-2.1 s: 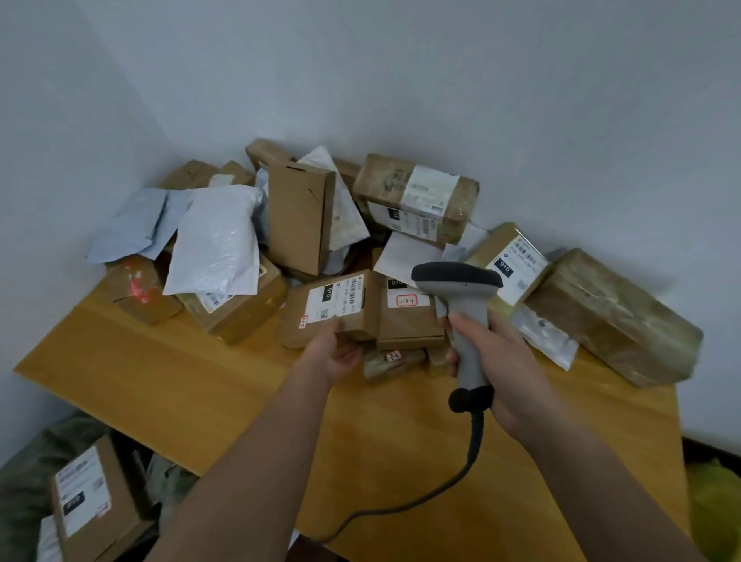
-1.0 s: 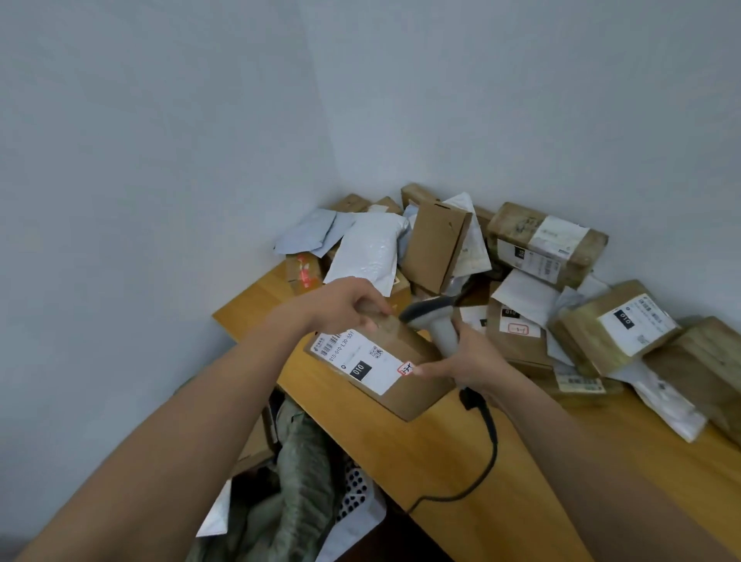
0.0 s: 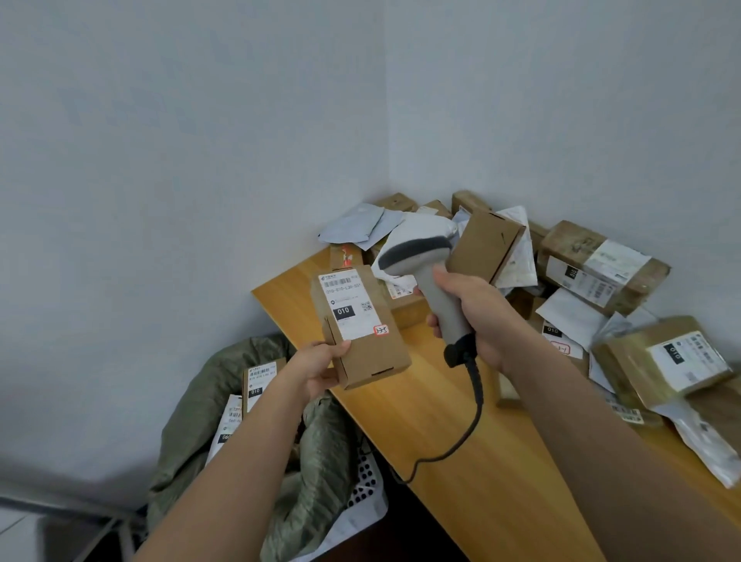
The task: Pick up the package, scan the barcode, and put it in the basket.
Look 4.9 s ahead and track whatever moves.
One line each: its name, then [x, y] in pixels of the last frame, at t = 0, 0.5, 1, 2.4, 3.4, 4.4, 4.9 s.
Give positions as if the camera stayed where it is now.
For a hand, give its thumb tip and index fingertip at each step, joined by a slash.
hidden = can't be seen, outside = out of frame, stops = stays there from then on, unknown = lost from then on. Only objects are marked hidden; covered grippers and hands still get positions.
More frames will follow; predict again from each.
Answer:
gray corded barcode scanner: [433, 284] [430, 273] [390, 289] [352, 369] [477, 292] [485, 298] [459, 283]
flat brown box with 010 label and small red sticker: [359, 324] [332, 336] [284, 362] [282, 461] hidden [292, 465] [292, 465]
white padded mailer: [417, 232] [417, 232] [417, 232] [417, 232] [417, 232] [423, 268] [398, 279]
left hand: [353, 346]/[347, 346] [331, 356]/[329, 355] [285, 377]/[281, 377] [264, 452]/[263, 460] [396, 294]/[388, 284] [404, 278]/[405, 265] [369, 286]/[373, 287]
right hand: [431, 267]/[419, 286] [422, 239]/[406, 260] [376, 259]/[367, 279] [339, 356]/[342, 371] [469, 274]/[463, 283] [468, 283]/[476, 289] [428, 292]/[455, 272]

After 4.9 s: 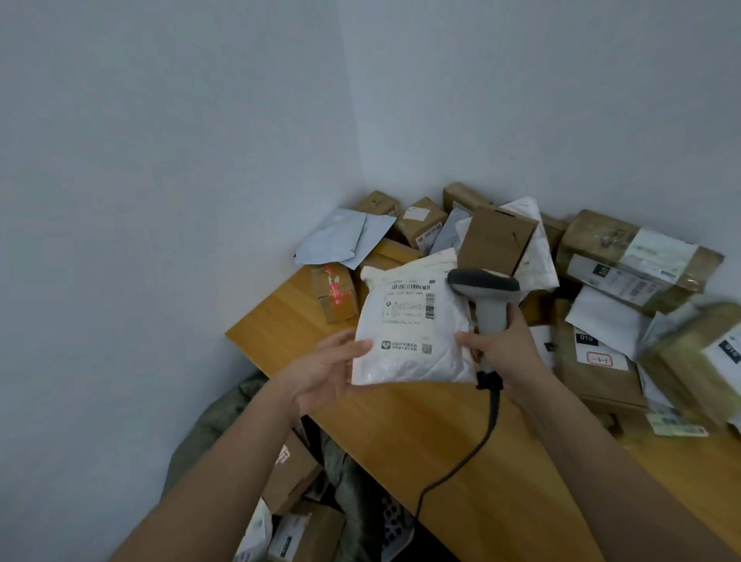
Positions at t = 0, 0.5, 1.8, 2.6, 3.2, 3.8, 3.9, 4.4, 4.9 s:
gray corded barcode scanner: [489, 315] [459, 293] [428, 266] [368, 281] [329, 352] [364, 366] [374, 356] [505, 305] [539, 313]
white padded mailer: [413, 322] [397, 345] [300, 333] [260, 362] [206, 486] [215, 496] [217, 503] [216, 490] [216, 490]
chunky yellow-taped box: [407, 317] [407, 317] [407, 317] [407, 317] [407, 317] [407, 317] [407, 317] [407, 317] [421, 309]
left hand: [384, 349]/[382, 334] [362, 334]/[373, 334] [300, 347]/[290, 332] [263, 379]/[258, 369] [200, 479]/[184, 485] [229, 503]/[228, 509] [231, 484]/[235, 492] [356, 343]/[338, 331] [406, 355]/[383, 295]
right hand: [452, 332]/[480, 299] [440, 334]/[449, 275] [414, 231]/[396, 265] [358, 248]/[341, 282] [314, 330]/[313, 346] [351, 350]/[350, 361] [360, 340]/[361, 351] [494, 285]/[489, 293] [526, 299]/[519, 308]

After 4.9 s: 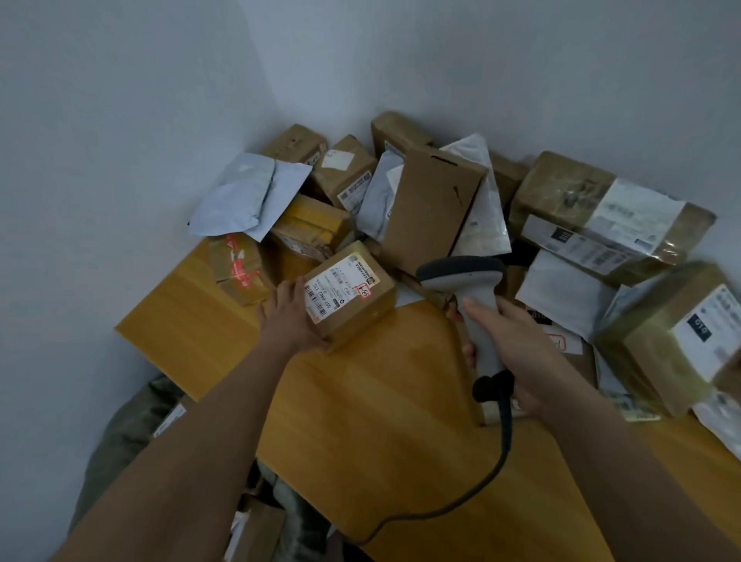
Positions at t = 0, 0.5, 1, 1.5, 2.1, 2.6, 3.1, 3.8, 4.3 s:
gray corded barcode scanner: [477, 313] [411, 358] [371, 381] [359, 304] [326, 292] [302, 297] [242, 330] [175, 463] [241, 456]
chunky yellow-taped box: [345, 292] [313, 364] [319, 358] [261, 335] [225, 323] [212, 323] [204, 338] [125, 496] [131, 488]
left hand: [331, 348]/[299, 275] [272, 359]/[245, 331] [307, 377]/[287, 371] [263, 373]/[232, 367] [226, 354]/[196, 360] [216, 361]/[189, 366] [196, 385]/[187, 380] [128, 548]/[72, 552] [152, 524]/[76, 533]
right hand: [460, 295]/[453, 305] [392, 351]/[395, 349] [349, 376]/[356, 364] [344, 275]/[333, 294] [290, 238]/[280, 277] [251, 248]/[257, 273] [186, 290]/[201, 308] [131, 463]/[157, 458] [211, 454]/[227, 451]

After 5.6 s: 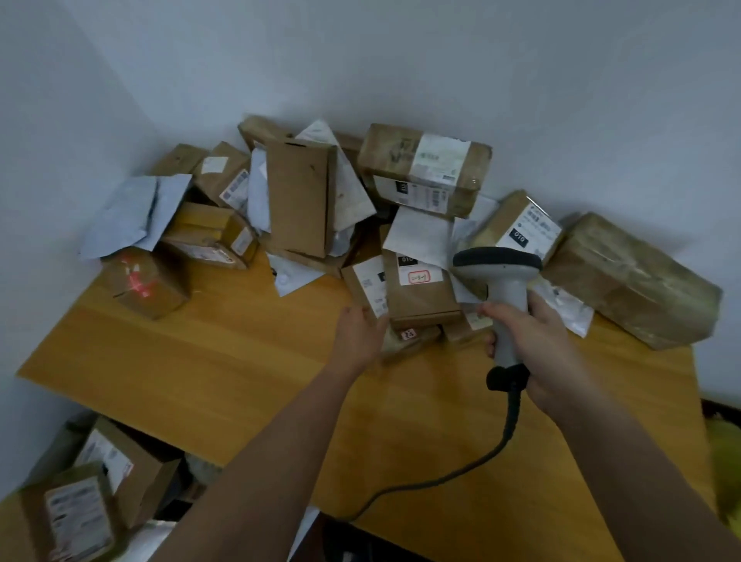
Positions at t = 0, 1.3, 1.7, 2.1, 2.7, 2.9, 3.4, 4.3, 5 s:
gray corded barcode scanner: [506, 304] [250, 329] [131, 356] [109, 370] [121, 464] [147, 479] [167, 462] [490, 300] [512, 293]
flat brown box with red-outlined mark on label: [419, 284] [208, 346] [147, 371] [129, 394] [147, 515] [148, 535] [155, 544] [161, 534] [161, 534]
flat taped box with 060 label: [376, 299] [376, 299] [376, 299] [376, 299] [376, 299] [376, 299] [376, 299] [376, 299] [388, 308]
left hand: [386, 310]/[368, 302] [210, 415]/[208, 410] [150, 442]/[148, 433] [129, 464]/[127, 459] outside outside outside [372, 334]/[366, 341] [407, 353]/[396, 355]
right hand: [480, 299]/[485, 289] [229, 297]/[221, 319] [79, 317]/[92, 338] [42, 338]/[73, 350] [90, 454]/[96, 464] [119, 472]/[128, 483] [139, 454]/[147, 456] [468, 290]/[467, 286] [495, 287]/[491, 283]

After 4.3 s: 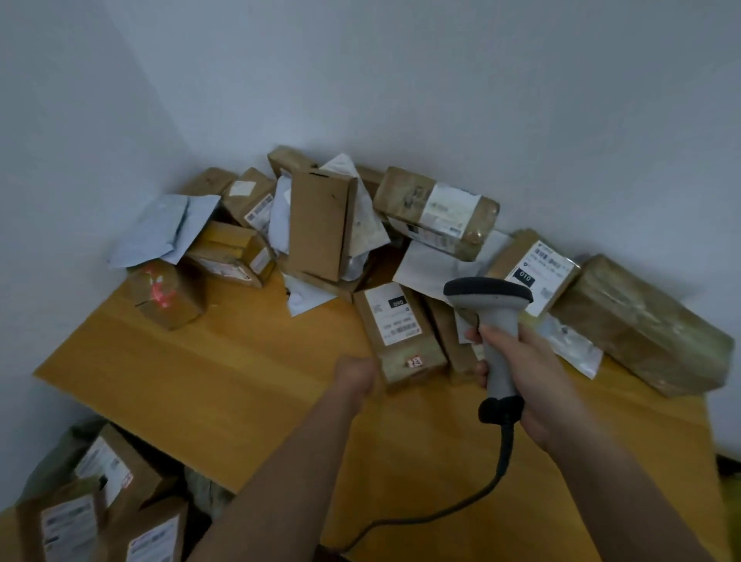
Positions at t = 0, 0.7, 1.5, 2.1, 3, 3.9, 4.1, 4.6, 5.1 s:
gray corded barcode scanner: [497, 334] [520, 328] [402, 379] [354, 416] [340, 361] [211, 412] [196, 431] [177, 508] [230, 553]
flat taped box with 060 label: [399, 331] [395, 336] [287, 431] [253, 442] [239, 349] [174, 398] [145, 436] [124, 536] outside
left hand: [379, 359]/[373, 366] [413, 381]/[401, 382] [211, 406]/[221, 406] [147, 400]/[165, 372] [239, 430]/[227, 420] [178, 465]/[173, 458] [125, 498]/[126, 491] outside outside
right hand: [476, 323]/[475, 318] [503, 321]/[499, 317] [358, 394]/[377, 368] [304, 462]/[335, 396] [318, 343]/[326, 351] [177, 380]/[175, 386] [154, 410]/[164, 410] [148, 553]/[156, 526] outside

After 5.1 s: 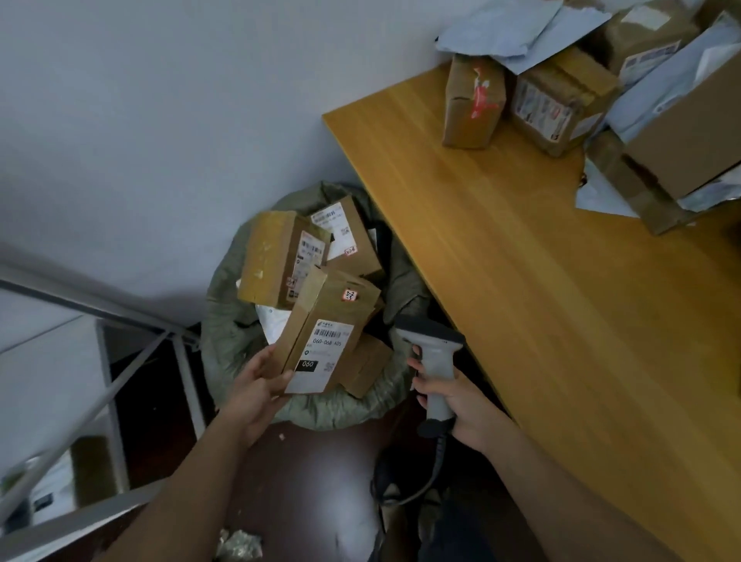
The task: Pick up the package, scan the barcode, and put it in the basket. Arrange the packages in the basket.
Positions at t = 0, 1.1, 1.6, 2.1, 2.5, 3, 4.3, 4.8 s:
gray corded barcode scanner: [437, 365] [421, 364] [426, 349] [404, 327] [392, 329] [387, 324] [388, 143] [429, 138]
flat taped box with 060 label: [323, 331] [337, 354] [358, 350] [358, 350] [358, 350] [358, 350] hidden hidden
green woven sack: [313, 307] [313, 307] [313, 307] [309, 304] [311, 306] [288, 307] [227, 277] [241, 260]
left hand: [292, 376]/[288, 347] [310, 389]/[297, 360] [327, 343]/[331, 332] [219, 319]/[198, 307] [230, 305]/[221, 303] [186, 256]/[190, 272] [37, 69]/[72, 111] outside/[40, 31]
right hand: [413, 389]/[408, 366] [400, 392]/[396, 372] [402, 373]/[398, 353] [378, 335]/[389, 327] [370, 342]/[378, 330] [356, 324]/[386, 322] [351, 177]/[368, 165] [387, 168]/[408, 162]

